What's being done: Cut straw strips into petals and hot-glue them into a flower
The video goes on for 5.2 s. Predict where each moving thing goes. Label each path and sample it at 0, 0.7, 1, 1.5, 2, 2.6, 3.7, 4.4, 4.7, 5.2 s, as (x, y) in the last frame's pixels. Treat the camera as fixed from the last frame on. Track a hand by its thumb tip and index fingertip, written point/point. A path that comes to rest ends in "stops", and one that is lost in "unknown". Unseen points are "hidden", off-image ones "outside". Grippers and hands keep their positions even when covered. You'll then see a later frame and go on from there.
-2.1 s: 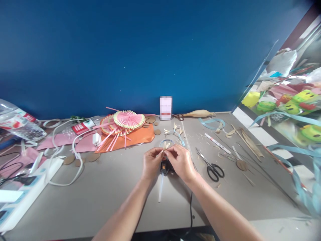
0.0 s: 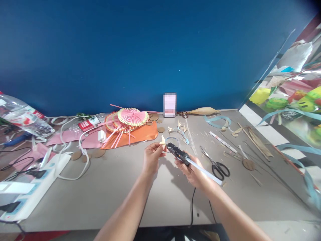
right hand: (175, 162)/(177, 161) (176, 161)/(178, 162) (177, 160)/(179, 163) (176, 161)/(178, 163) (176, 161)/(178, 164) (177, 160)/(181, 167) (178, 161)/(181, 168) (178, 161)/(181, 167) (179, 160)/(181, 166) (178, 160)/(181, 170)

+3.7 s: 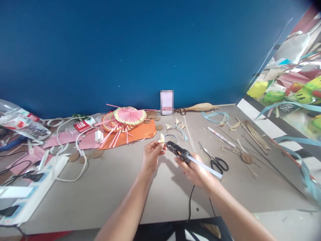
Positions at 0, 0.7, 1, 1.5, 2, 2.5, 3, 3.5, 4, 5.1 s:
small straw flower: (161, 139) (162, 139) (162, 139) (162, 139) (163, 140) (159, 137) (161, 138) (165, 140) (165, 142) (170, 146)
black hot glue gun: (179, 152) (179, 151) (179, 151) (180, 151) (180, 151) (181, 150) (170, 156) (172, 159) stops
left hand: (164, 143)/(164, 146) (164, 143)/(164, 145) (165, 144)/(164, 145) (164, 144)/(164, 146) (165, 144)/(165, 146) (161, 141)/(160, 143) (163, 143)/(163, 144) (167, 145)/(167, 146) (167, 145)/(168, 146) (168, 148)/(170, 149)
right hand: (176, 158)/(179, 165) (176, 158)/(180, 163) (177, 157)/(180, 163) (176, 157)/(180, 166) (177, 157)/(182, 167) (178, 158)/(182, 159) (176, 151)/(172, 148) (171, 144)/(167, 144) (170, 145)/(168, 146) (172, 146)/(172, 147)

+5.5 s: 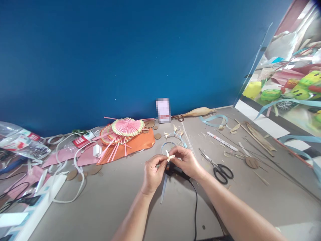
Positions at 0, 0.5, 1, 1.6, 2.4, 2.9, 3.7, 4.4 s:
small straw flower: (169, 157) (166, 153) (163, 150) (168, 155) (169, 155) (166, 152) (170, 147) (172, 145)
left hand: (167, 160)/(170, 161) (166, 157)/(168, 157) (163, 155)/(164, 154) (166, 158)/(168, 156) (166, 159)/(168, 156) (163, 158)/(165, 155) (167, 161)/(171, 150) (171, 163)/(173, 150)
right hand: (171, 158)/(171, 158) (170, 156)/(169, 155) (170, 158)/(162, 156) (169, 157)/(169, 158) (169, 157)/(170, 158) (166, 159)/(166, 156) (169, 154)/(170, 152) (174, 152)/(173, 152)

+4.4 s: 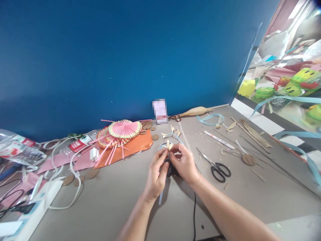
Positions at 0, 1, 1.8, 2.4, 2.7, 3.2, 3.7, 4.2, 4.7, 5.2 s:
small straw flower: (169, 146) (161, 153) (169, 148) (166, 150) (168, 154) (171, 158) (172, 161) (171, 163) (159, 149) (161, 148)
left hand: (168, 163)/(170, 150) (164, 158)/(166, 159) (168, 153)/(171, 151) (165, 155)/(168, 154) (165, 158)/(168, 157) (169, 161)/(172, 161) (169, 162)/(172, 163) (167, 163)/(172, 162) (160, 155)/(162, 153) (162, 152)/(164, 152)
right hand: (171, 152)/(169, 152) (167, 159)/(165, 158) (174, 156)/(171, 154) (171, 159)/(165, 157) (173, 151)/(170, 151) (172, 153)/(175, 157) (171, 155)/(173, 159) (179, 147)/(181, 153) (224, 144)/(221, 145) (181, 141)/(176, 143)

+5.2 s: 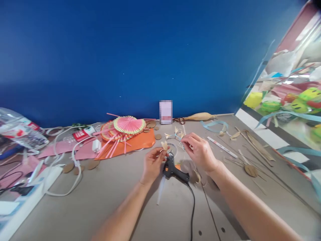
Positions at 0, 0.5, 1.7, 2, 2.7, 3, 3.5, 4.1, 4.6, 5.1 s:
small straw flower: (165, 147) (164, 145) (166, 148) (168, 148) (169, 149) (169, 153) (169, 153) (168, 152) (167, 150) (166, 150)
small straw petal: (180, 141) (169, 144) (176, 153) (174, 154) (174, 154) (175, 154) (174, 154) (172, 149) stops
left hand: (166, 151)/(167, 151) (165, 151)/(165, 151) (167, 153)/(168, 154) (169, 153)/(170, 156) (171, 155)/(171, 157) (170, 157)/(173, 156) (169, 157)/(173, 156) (168, 155)/(170, 154) stops
right hand: (187, 143)/(180, 143) (175, 147)/(169, 147) (172, 153)/(173, 154) (173, 153)/(173, 154) (174, 154)/(173, 155) (173, 154)/(174, 156) (172, 155)/(173, 156) (172, 154)/(170, 154) stops

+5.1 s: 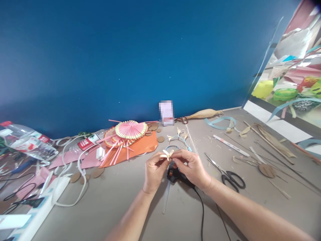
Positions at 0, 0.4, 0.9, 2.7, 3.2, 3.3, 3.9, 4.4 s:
left hand: (171, 159)/(171, 161) (171, 160)/(171, 162) (168, 160)/(170, 160) (164, 157)/(164, 158) (165, 157)/(165, 155) (165, 157)/(166, 156) (168, 159)/(169, 159) (171, 161)/(173, 161)

